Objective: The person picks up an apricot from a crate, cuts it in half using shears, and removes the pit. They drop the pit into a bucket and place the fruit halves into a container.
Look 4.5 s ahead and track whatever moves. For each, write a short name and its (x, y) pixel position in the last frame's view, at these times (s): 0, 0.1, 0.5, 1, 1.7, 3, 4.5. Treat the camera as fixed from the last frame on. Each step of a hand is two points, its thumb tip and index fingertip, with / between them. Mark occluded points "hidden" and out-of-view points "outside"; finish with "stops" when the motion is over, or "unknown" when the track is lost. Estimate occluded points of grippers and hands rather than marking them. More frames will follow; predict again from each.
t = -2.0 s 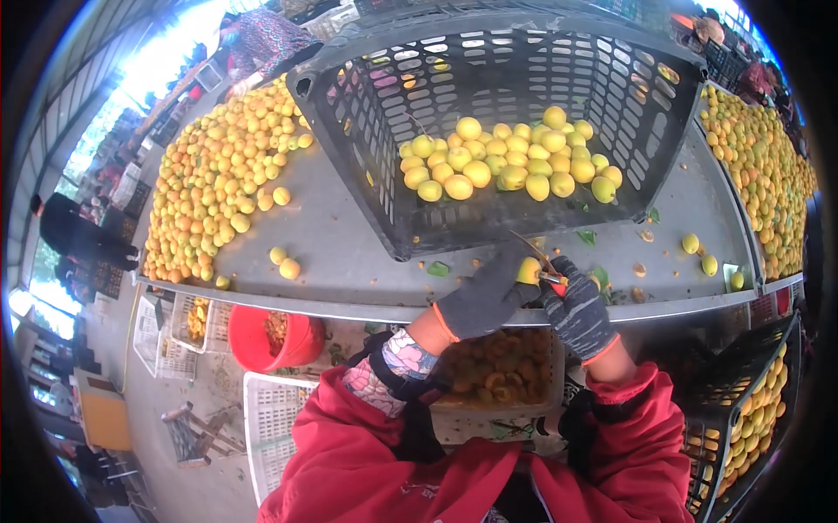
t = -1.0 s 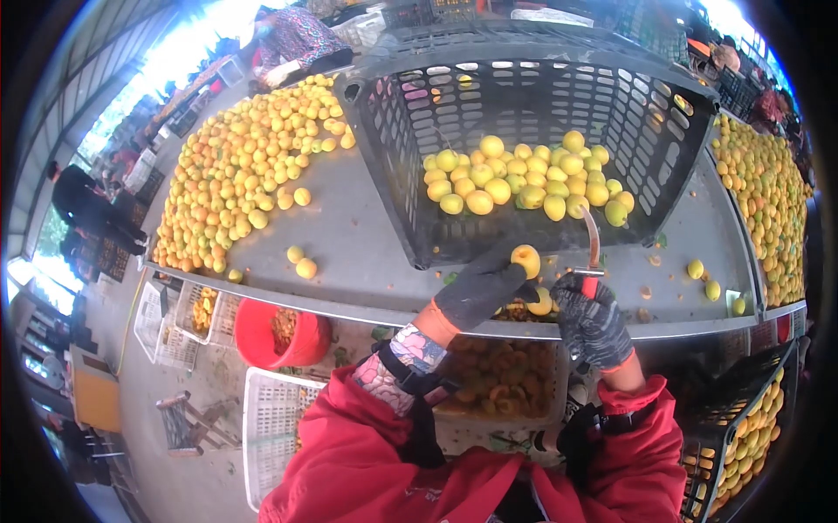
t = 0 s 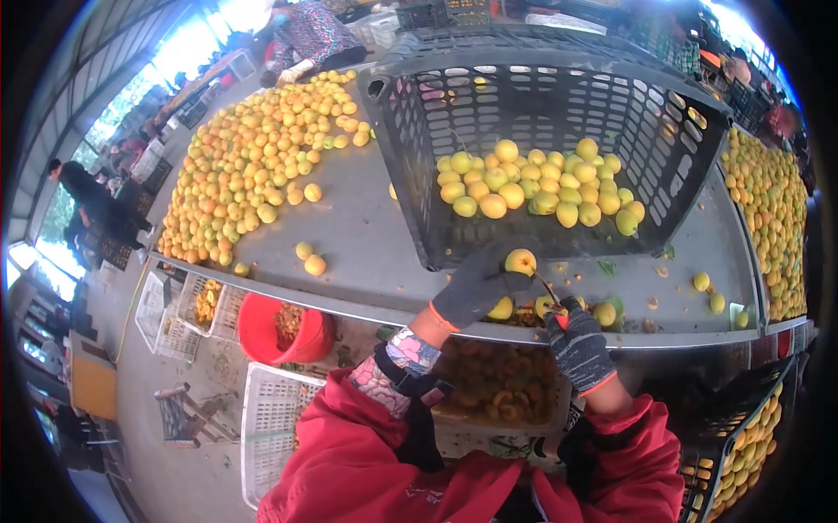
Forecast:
red-handled curved cutting tool: (557, 306) (556, 305) (552, 301) (547, 300) (548, 298) (593, 276) (615, 268)
yellow-orange apricot: (520, 264) (521, 263) (529, 255) (526, 254) (529, 256) (535, 270) (556, 282)
left hand: (526, 279)/(528, 245) (527, 276)/(527, 244) (540, 270)/(543, 260) (523, 256)/(539, 253) (520, 252)/(541, 250) (530, 282)/(539, 256) (547, 296)/(546, 266)
right hand: (552, 325)/(561, 303) (549, 325)/(559, 303) (542, 317)/(555, 302) (532, 316)/(544, 305) (537, 312)/(548, 304) (559, 295)/(561, 282) (593, 283)/(574, 289)

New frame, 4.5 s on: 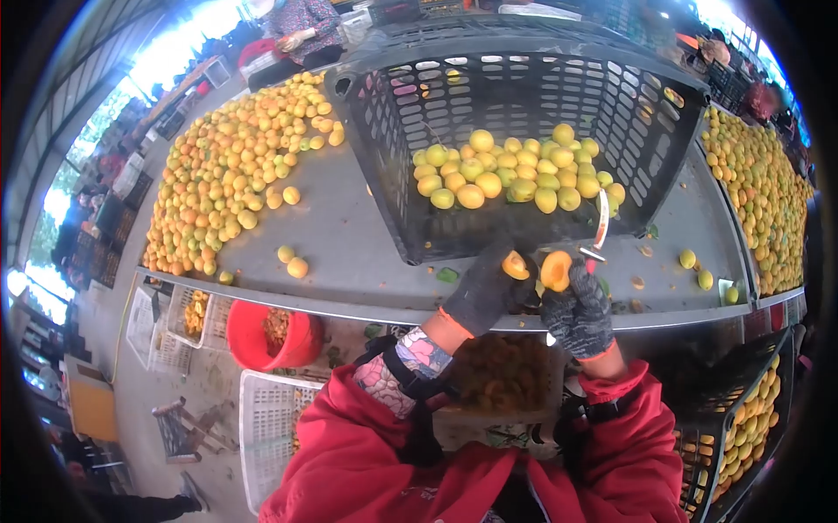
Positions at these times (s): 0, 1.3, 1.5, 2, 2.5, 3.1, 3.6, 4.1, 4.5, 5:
red-handled curved cutting tool: (596, 250) (651, 256) (651, 256) (641, 254) (643, 252) (646, 249) (596, 264) (611, 254) (546, 314) (665, 266)
yellow-orange apricot: (537, 268) (557, 307) (557, 306) (547, 306) (547, 308) (544, 295) (532, 283) hidden hidden hidden
left hand: (529, 282)/(526, 253) (554, 275)/(554, 305) (550, 270)/(553, 306) (547, 274)/(548, 309) (549, 279)/(558, 305) (541, 267)/(555, 292) (530, 273)/(543, 286) (532, 353)/(532, 339) (546, 341)/(550, 341) (323, 384)/(327, 376)
right hand: (575, 267)/(555, 273) (603, 249)/(599, 257) (614, 242)/(608, 263) (610, 244)/(601, 272) unknown

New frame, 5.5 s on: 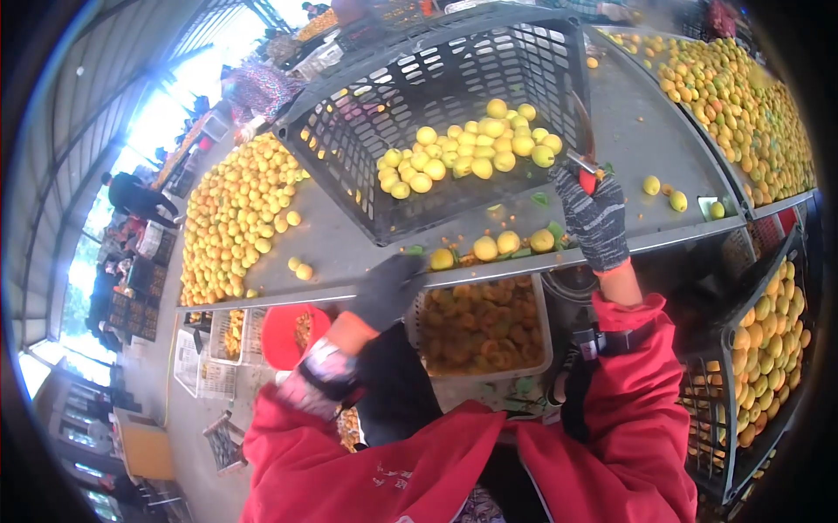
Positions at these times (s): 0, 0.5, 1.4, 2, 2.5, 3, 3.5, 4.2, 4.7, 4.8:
red-handled curved cutting tool: (587, 163) (584, 157) (475, 229) (444, 250) (449, 250) (449, 242) (455, 231) (462, 250) (465, 254) (466, 257)
yellow apricot: (542, 241) (549, 237) (423, 227) (422, 248) (427, 248) (423, 245) (412, 229) stops
left hand: (422, 281)/(420, 267) (542, 240)/(558, 225) (442, 242)/(437, 212) (436, 264)/(439, 235) (443, 260)/(441, 246) (436, 262)/(439, 228) (414, 231)/(428, 219) (418, 239)/(415, 213) stops
right hand: (560, 175)/(558, 167) (557, 170)/(557, 163) (466, 245)/(471, 230) (448, 261)/(443, 242) (458, 259)/(451, 247) (451, 286)/(443, 278) (445, 255)/(443, 251) (458, 273)/(454, 262) (461, 276)/(470, 255) (463, 278)/(471, 257)

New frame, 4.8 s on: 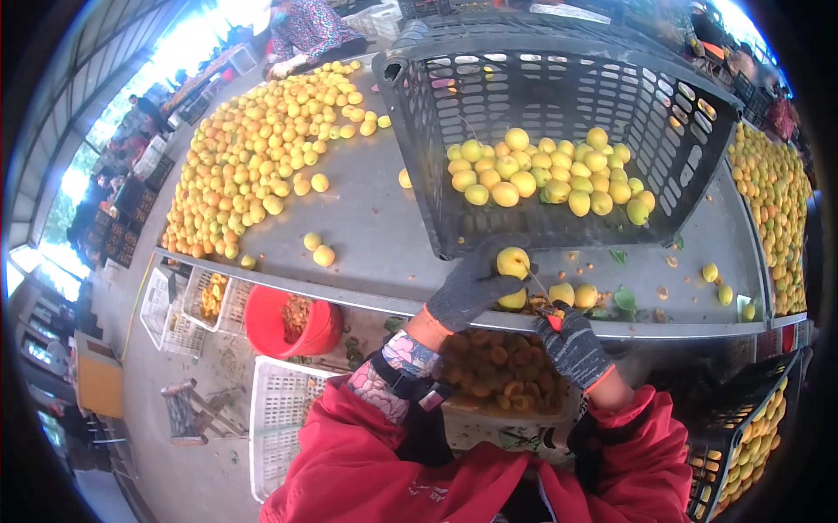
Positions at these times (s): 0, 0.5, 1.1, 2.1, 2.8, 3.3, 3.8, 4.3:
red-handled curved cutting tool: (549, 306) (546, 306) (549, 303) (552, 296) (555, 301) (576, 282) (585, 277) (596, 267)
yellow apricot: (512, 264) (522, 259) (530, 257) (534, 262) (528, 254) (550, 286) (555, 277) (560, 270)
left hand: (519, 284)/(518, 243) (517, 263)/(535, 253) (519, 253)/(546, 255) (522, 251)/(532, 252) (540, 282)/(531, 250) (547, 285)/(553, 269) (549, 288)/(551, 255) (553, 279)/(557, 252)
right hand: (540, 329)/(552, 307) (536, 323)/(549, 305) (533, 319)/(540, 310) (539, 318)/(552, 311) (539, 316)/(546, 305) (543, 306)/(553, 279) (549, 294)/(552, 273) (559, 289)/(561, 267)

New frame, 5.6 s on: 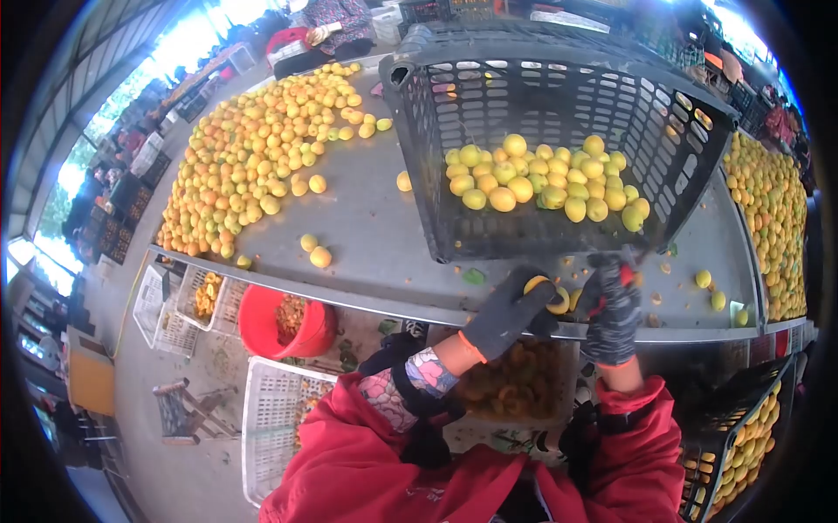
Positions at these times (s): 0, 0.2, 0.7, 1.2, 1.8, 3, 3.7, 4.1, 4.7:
red-handled curved cutting tool: (627, 271) (676, 271) (663, 286) (656, 278) (543, 321) (606, 325) (685, 285) (681, 278) (665, 277)
yellow apricot: (546, 293) (562, 306) (570, 318) (564, 321) (546, 337) (521, 356) hidden hidden hidden
left hand: (551, 290)/(554, 291) (557, 286)/(572, 308) (566, 296)/(579, 321) (560, 292)/(571, 324) (550, 311)/(551, 293) (536, 347)/(553, 338) (386, 372)/(379, 359) (597, 307)/(577, 285) (593, 326)/(600, 291)
right hand: (602, 273)/(596, 266) (643, 260)/(633, 274) (630, 266)/(618, 284) (619, 269)/(611, 288) (547, 324)/(552, 301) (589, 322)/(599, 304) (668, 292)/(667, 284) (665, 285)/(666, 281) (649, 286)/(651, 279)

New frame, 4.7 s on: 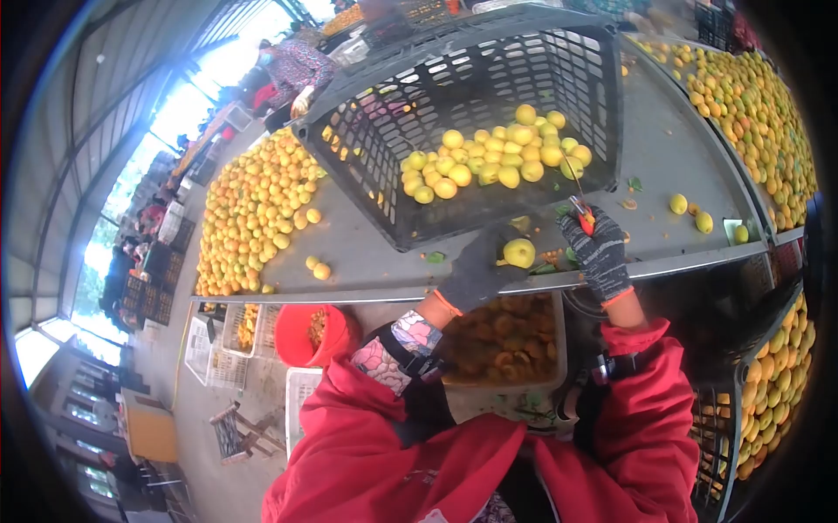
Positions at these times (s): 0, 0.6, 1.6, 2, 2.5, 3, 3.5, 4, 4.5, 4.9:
red-handled curved cutting tool: (583, 208) (561, 216) (515, 255) (504, 257) (496, 254) (491, 237) (496, 229) (490, 252) (487, 255) (491, 248)
yellow apricot: (519, 254) (453, 245) (483, 261) (482, 263) (466, 259) stops
left hand: (520, 271)/(517, 238) (440, 231)/(457, 231) (494, 281)/(494, 244) (489, 280)/(489, 245) (473, 276)/(472, 241) (475, 273)/(467, 236) (471, 270)/(468, 232) stops
right hand: (563, 221)/(570, 214) (547, 232)/(558, 226) (512, 279)/(513, 260) (500, 272)/(504, 257) (493, 269)/(496, 254) (479, 256)/(487, 251) (485, 254)/(487, 248) (489, 269)/(491, 252) (490, 274)/(485, 255) (487, 300)/(478, 289)

